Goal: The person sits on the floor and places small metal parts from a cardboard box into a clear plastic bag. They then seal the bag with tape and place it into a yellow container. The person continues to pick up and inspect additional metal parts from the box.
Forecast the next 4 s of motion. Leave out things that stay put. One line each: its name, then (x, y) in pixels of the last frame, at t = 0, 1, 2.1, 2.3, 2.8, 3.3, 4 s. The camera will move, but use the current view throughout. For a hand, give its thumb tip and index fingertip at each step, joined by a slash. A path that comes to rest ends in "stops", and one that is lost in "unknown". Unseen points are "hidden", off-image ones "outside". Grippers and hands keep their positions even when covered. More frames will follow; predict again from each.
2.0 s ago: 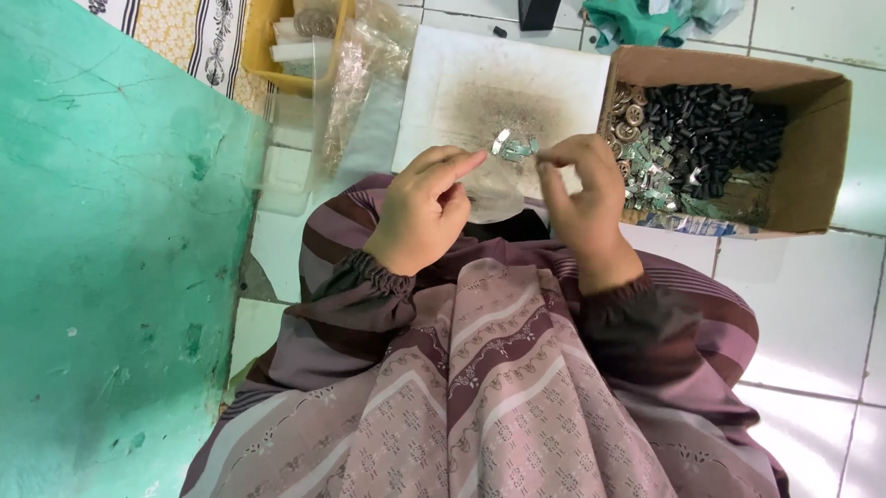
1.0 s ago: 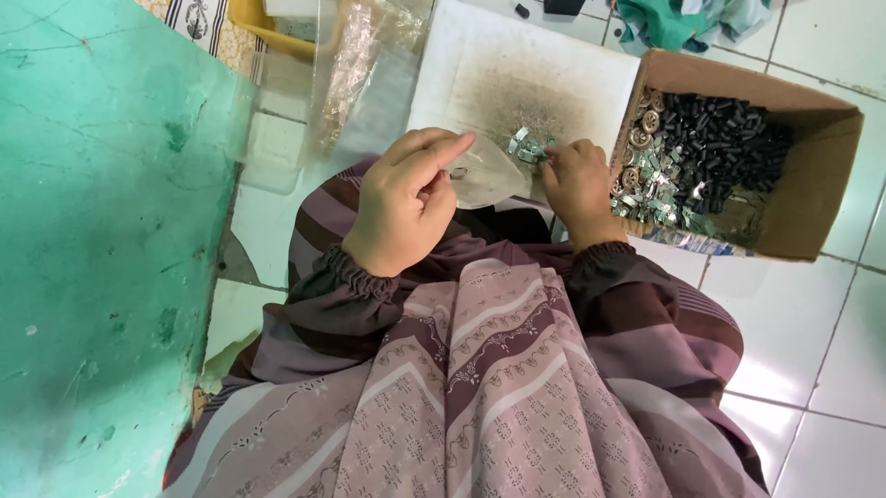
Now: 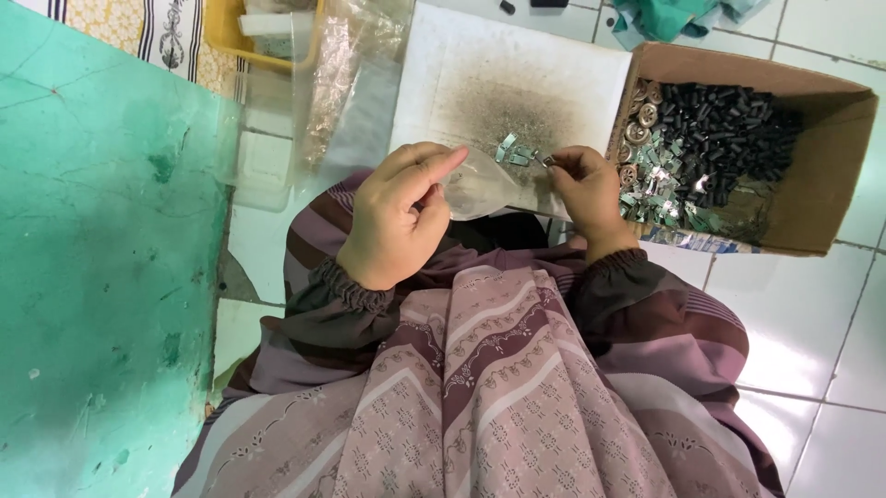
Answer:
small clear plastic bag: (479, 187) (475, 222) (489, 225) (491, 225) (485, 230) (494, 197) (480, 194)
small silver metal clip: (544, 160) (556, 165) (557, 161) (570, 171) hidden hidden hidden
left hand: (429, 181)/(463, 151) (430, 211)/(465, 185) (444, 213)/(480, 188) (450, 213)/(485, 188) (450, 214)/(485, 193) (446, 183)/(489, 154) (435, 183)/(469, 154)
right hand: (550, 170)/(553, 155) (556, 171)/(555, 152) (561, 171)/(559, 168) (580, 179)/(575, 173) (559, 185)/(542, 180) (535, 162)/(538, 150) (530, 159)/(530, 154)

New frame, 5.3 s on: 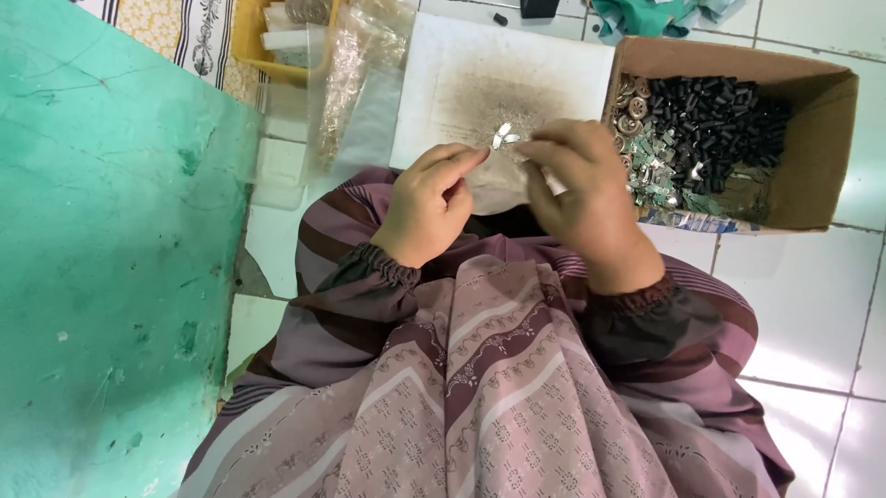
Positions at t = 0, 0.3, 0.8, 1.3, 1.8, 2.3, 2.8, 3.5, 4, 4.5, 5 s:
small clear plastic bag: (496, 184) (486, 166) (479, 155) (490, 153) (468, 172) (427, 169) (425, 167) (439, 185) (448, 181) (443, 182) (447, 171)
small silver metal clip: (541, 144) (541, 144) (539, 138) (552, 115) (505, 121) hidden hidden hidden hidden hidden hidden
small silver metal clip: (512, 138) (512, 138) (512, 138) (512, 138) (512, 138) (512, 138) (512, 138) (512, 138) (505, 142) (497, 145) (500, 153)
left hand: (456, 175)/(489, 148) (446, 159)/(479, 127) (443, 152)/(470, 122) (454, 146)/(485, 113) (431, 163)/(451, 136) (393, 169)/(413, 133) (394, 162)/(415, 128) (403, 176)/(426, 143) (408, 172)/(431, 138) (408, 180)/(428, 144) (412, 174)/(433, 139)
right hand: (531, 157)/(518, 148) (579, 139)/(574, 132) (553, 148)/(545, 132) (562, 116)/(555, 111) (515, 126)/(516, 121) (521, 143)/(512, 128) (517, 149)/(517, 138) (521, 123)/(515, 125) (470, 150)/(448, 139) (503, 142)/(492, 135) (508, 146)/(503, 145)

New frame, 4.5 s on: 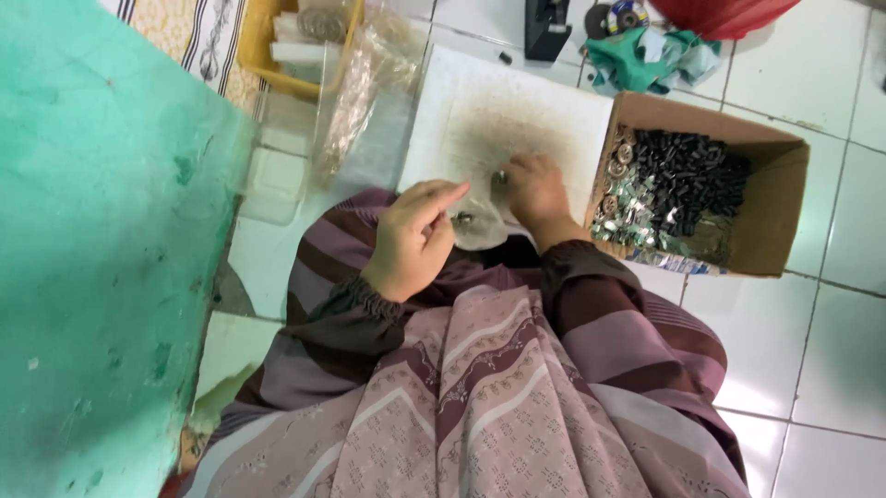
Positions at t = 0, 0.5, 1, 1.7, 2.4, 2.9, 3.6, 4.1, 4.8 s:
small clear plastic bag: (478, 220) (483, 211) (497, 214) (537, 233) (587, 273) (589, 167) (536, 156) (540, 150) (537, 170)
left hand: (440, 215)/(467, 183) (445, 210)/(473, 179) (456, 211)/(487, 180) (506, 210)/(547, 191) (562, 264)/(558, 264) (580, 121)/(610, 108) (507, 193)/(503, 194) (514, 201)/(510, 203) (504, 211)/(498, 212)
right hand: (511, 177)/(500, 169) (512, 180)/(508, 179) (514, 180)/(512, 185) (564, 235)/(560, 219) (613, 274)/(630, 278) (631, 145)/(633, 143) (546, 225)/(553, 216) (510, 213)/(516, 206) (536, 260)/(551, 212)

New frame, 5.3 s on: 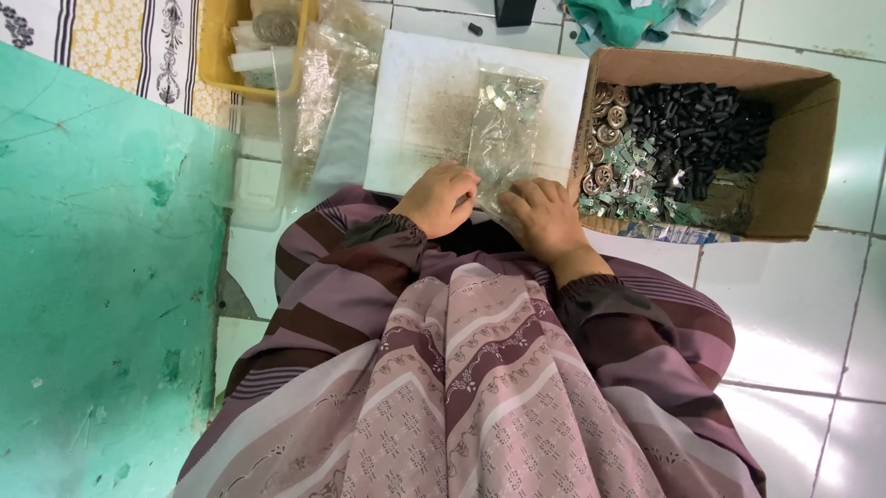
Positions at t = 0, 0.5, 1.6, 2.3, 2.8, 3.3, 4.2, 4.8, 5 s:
small clear plastic bag: (504, 140) (506, 144) (508, 137) (509, 137) (520, 158) (524, 159) (522, 158) (523, 168) (524, 166)
left hand: (475, 191)/(468, 198) (471, 183)/(467, 187) (484, 187)/(483, 182) (487, 184)/(480, 177) (493, 182)/(469, 199) (492, 178)/(492, 167) (507, 198)/(498, 189) (500, 190)/(506, 183) (497, 181)/(506, 164)
right hand: (506, 215)/(501, 195) (518, 200)/(517, 198) (523, 177)/(529, 170) (521, 184)/(514, 180) (533, 204)/(533, 198) (534, 189)/(544, 185) (520, 208)/(530, 191) (536, 197)/(536, 187) (536, 186)/(544, 166)

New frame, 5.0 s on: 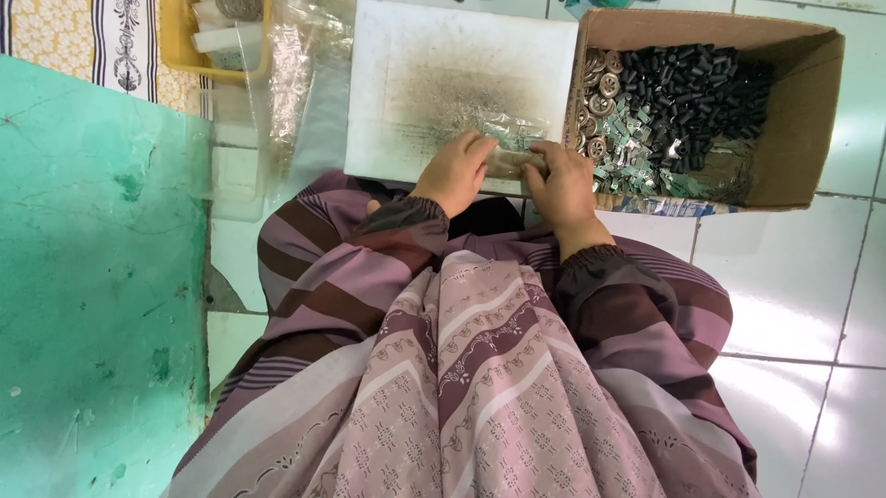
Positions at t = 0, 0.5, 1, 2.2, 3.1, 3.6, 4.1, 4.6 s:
small clear plastic bag: (512, 145) (506, 142) (511, 141) (494, 123) (494, 117) (491, 113) (485, 117) (487, 122)
strip of clear tape: hidden hidden hidden hidden hidden outside outside (521, 65)
left hand: (484, 162)/(494, 144) (501, 209)/(507, 157) (491, 194)/(508, 162) (490, 165)/(492, 148) (483, 150)/(486, 147) (485, 139)/(484, 142) (481, 147)/(482, 145) (486, 150)/(480, 147)
right hand: (526, 166)/(533, 144) (508, 179)/(514, 160) (500, 200)/(533, 154) (544, 60)/(549, 44) outside outside (533, 14)/outside (537, 55)/(547, 38)

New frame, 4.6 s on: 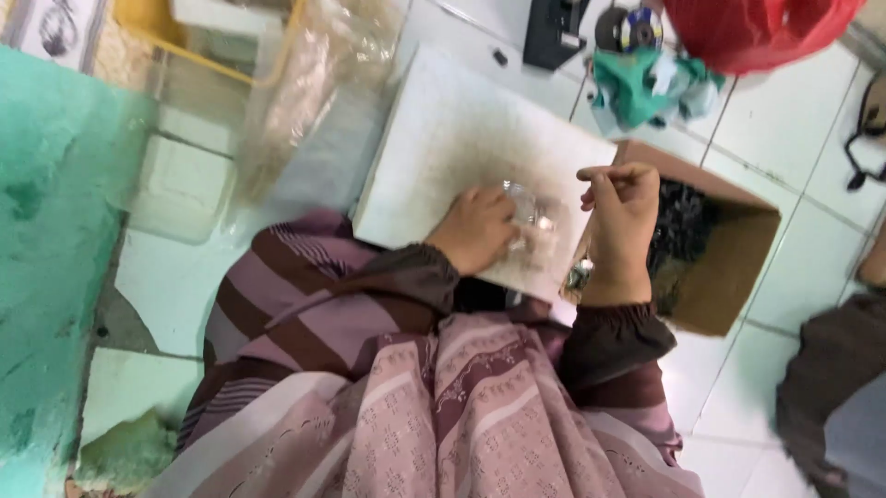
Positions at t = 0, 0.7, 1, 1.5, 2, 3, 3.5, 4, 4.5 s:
small clear plastic bag: (523, 219) (524, 215) (528, 224) (530, 217) (525, 218) (526, 218) (525, 216) (523, 220) (522, 275)
strip of clear tape: (579, 183) (537, 229) (543, 225) (534, 221) (530, 222) (528, 231) (523, 233) (519, 236) hidden
left hand: (517, 246)/(509, 239) (502, 231)/(504, 234) (512, 230)/(530, 228) (515, 224)/(528, 228) (513, 228)/(533, 227) (501, 229)/(536, 221) (501, 235)/(503, 234) (507, 233)/(502, 239) (513, 266)/(510, 262)
right hand: (597, 180)/(615, 172) (545, 238)/(558, 231) (544, 230)/(556, 225) (531, 215)/(550, 225) (529, 226)/(546, 235) (520, 262)/(528, 228) (522, 255)/(532, 240) (526, 251)/(529, 248) (531, 277)/(532, 277)

